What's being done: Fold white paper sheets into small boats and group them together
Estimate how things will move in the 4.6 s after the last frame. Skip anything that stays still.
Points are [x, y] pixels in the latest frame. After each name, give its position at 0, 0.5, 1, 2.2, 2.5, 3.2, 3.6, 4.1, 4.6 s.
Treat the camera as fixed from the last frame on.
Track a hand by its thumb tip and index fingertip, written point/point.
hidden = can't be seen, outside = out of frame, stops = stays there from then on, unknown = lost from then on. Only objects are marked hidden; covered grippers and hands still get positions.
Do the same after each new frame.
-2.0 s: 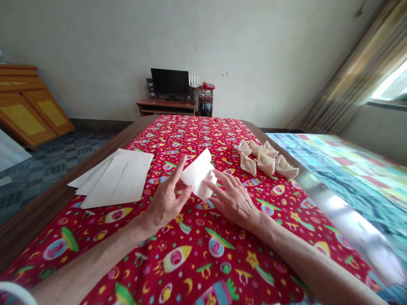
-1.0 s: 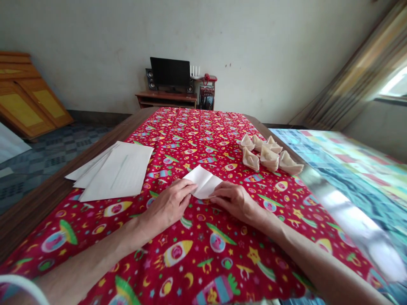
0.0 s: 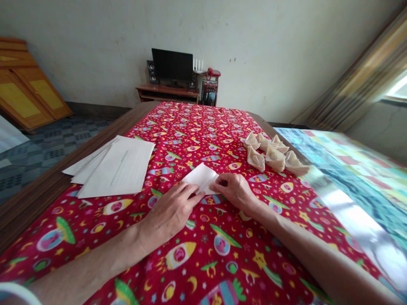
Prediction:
folded white paper: [202, 180] [202, 179] [202, 179] [206, 181] [204, 179] [207, 186] [214, 192] stops
left hand: [194, 202]/[207, 194] [193, 201]/[207, 195] [193, 203]/[205, 197] [191, 203]/[202, 199] [192, 199]/[203, 196] [190, 190]/[203, 188] [206, 206]/[209, 207] [207, 196]/[199, 202] [207, 196]/[199, 201]
right hand: [212, 185]/[217, 190] [212, 185]/[217, 188] [211, 184]/[217, 187] [227, 197]/[227, 198] [215, 197]/[214, 199] [227, 192]/[222, 190] [231, 202]/[223, 202] [232, 203]/[224, 208] [227, 205]/[219, 204]

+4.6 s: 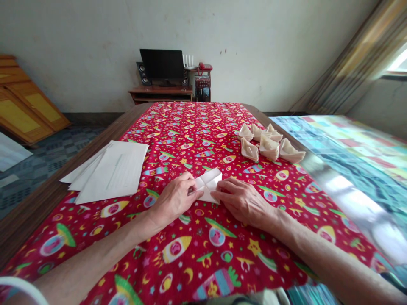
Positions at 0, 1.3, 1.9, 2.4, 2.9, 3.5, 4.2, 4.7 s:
left hand: [202, 191]/[194, 197] [197, 195]/[216, 189] [191, 196]/[214, 190] [189, 196]/[211, 189] [191, 208]/[214, 197] [175, 209]/[187, 198] [200, 193]/[197, 182] [197, 188]/[202, 178]
right hand: [221, 198]/[214, 198] [224, 203]/[211, 199] [239, 207]/[223, 207] [223, 208]/[209, 202] [222, 209]/[209, 203] [223, 208]/[209, 203] [212, 187]/[209, 179] [214, 184]/[209, 171]

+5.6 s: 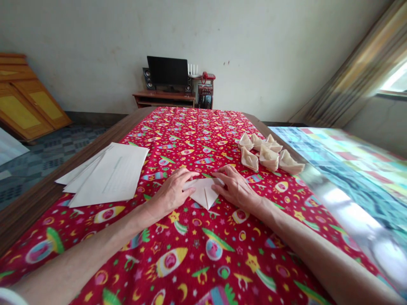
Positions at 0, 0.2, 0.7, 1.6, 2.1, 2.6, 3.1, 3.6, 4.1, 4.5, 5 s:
left hand: [193, 187]/[199, 175] [193, 187]/[199, 174] [194, 187]/[194, 180] [195, 187]/[201, 178] [194, 187]/[201, 178] [194, 187]/[201, 179] [194, 188]/[201, 177] [198, 189]/[204, 174] [195, 189]/[192, 189] [193, 183]/[191, 185] [198, 184]/[204, 185]
right hand: [214, 186]/[212, 177] [214, 186]/[213, 181] [215, 186]/[217, 181] [215, 185]/[213, 177] [216, 183]/[212, 179] [215, 182]/[211, 181] [216, 184]/[216, 183] [211, 189]/[216, 185] [214, 187]/[215, 187] [215, 182]/[217, 184] [216, 184]/[217, 188]

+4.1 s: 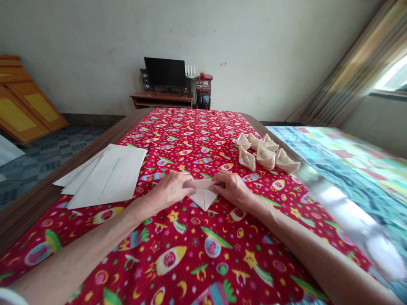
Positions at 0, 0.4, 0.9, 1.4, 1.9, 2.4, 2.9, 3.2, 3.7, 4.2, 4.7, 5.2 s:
folded white paper: [203, 192] [203, 188] [204, 187] [204, 187] [202, 187] [203, 187] [202, 184] [200, 183] [201, 187] [201, 186] [203, 188] [209, 172]
left hand: [193, 189]/[190, 189] [191, 183]/[189, 185] [196, 184]/[202, 184] [186, 191]/[201, 187] [183, 186]/[190, 185] [184, 191]/[201, 174] [205, 212]/[213, 194] [206, 212]/[213, 194] [193, 212]/[196, 191] [184, 178]/[187, 170] [193, 186]/[194, 164] [193, 173]/[205, 159]
right hand: [212, 187]/[213, 186] [213, 181]/[214, 183] [214, 183]/[214, 187] [218, 192]/[215, 194] [219, 194]/[213, 193] [218, 195]/[215, 197] [225, 192]/[222, 192] [216, 200]/[208, 184] [219, 203]/[213, 190] [218, 190]/[219, 196] [221, 189]/[217, 182] [223, 172]/[219, 173]

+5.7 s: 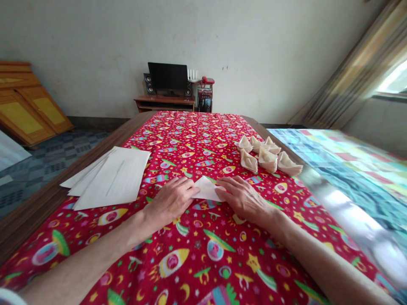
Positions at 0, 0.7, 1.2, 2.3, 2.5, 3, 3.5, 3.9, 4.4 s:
left hand: [192, 194]/[200, 193] [192, 187]/[186, 195] [189, 186]/[183, 187] [206, 211]/[213, 191] [202, 210]/[208, 194] [183, 200]/[190, 192] [190, 199]/[199, 187] [189, 197]/[199, 187] [195, 187]/[199, 184]
right hand: [222, 195]/[218, 192] [220, 189]/[224, 196] [220, 189]/[225, 195] [216, 202]/[208, 194] [214, 203]/[211, 195] [219, 199]/[220, 202] [209, 195]/[210, 196] [210, 195]/[209, 196] [212, 190]/[208, 192]

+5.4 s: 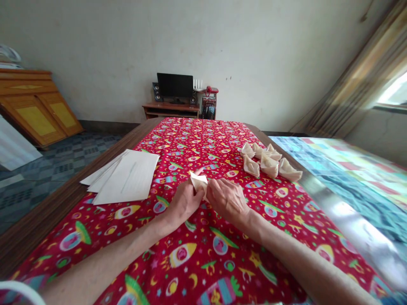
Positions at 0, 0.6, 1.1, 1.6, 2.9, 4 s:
folded white paper: [199, 182] [208, 190] [204, 194] [204, 195] stops
left hand: [203, 186]/[208, 172] [202, 184]/[204, 170] [195, 188]/[207, 185] [198, 194]/[205, 187] [195, 200]/[197, 202] [194, 194]/[190, 199]
right hand: [209, 188]/[210, 191] [216, 185]/[211, 185] [214, 192]/[206, 186] [214, 194]/[211, 194] [212, 201]/[208, 202] [210, 193]/[214, 195]

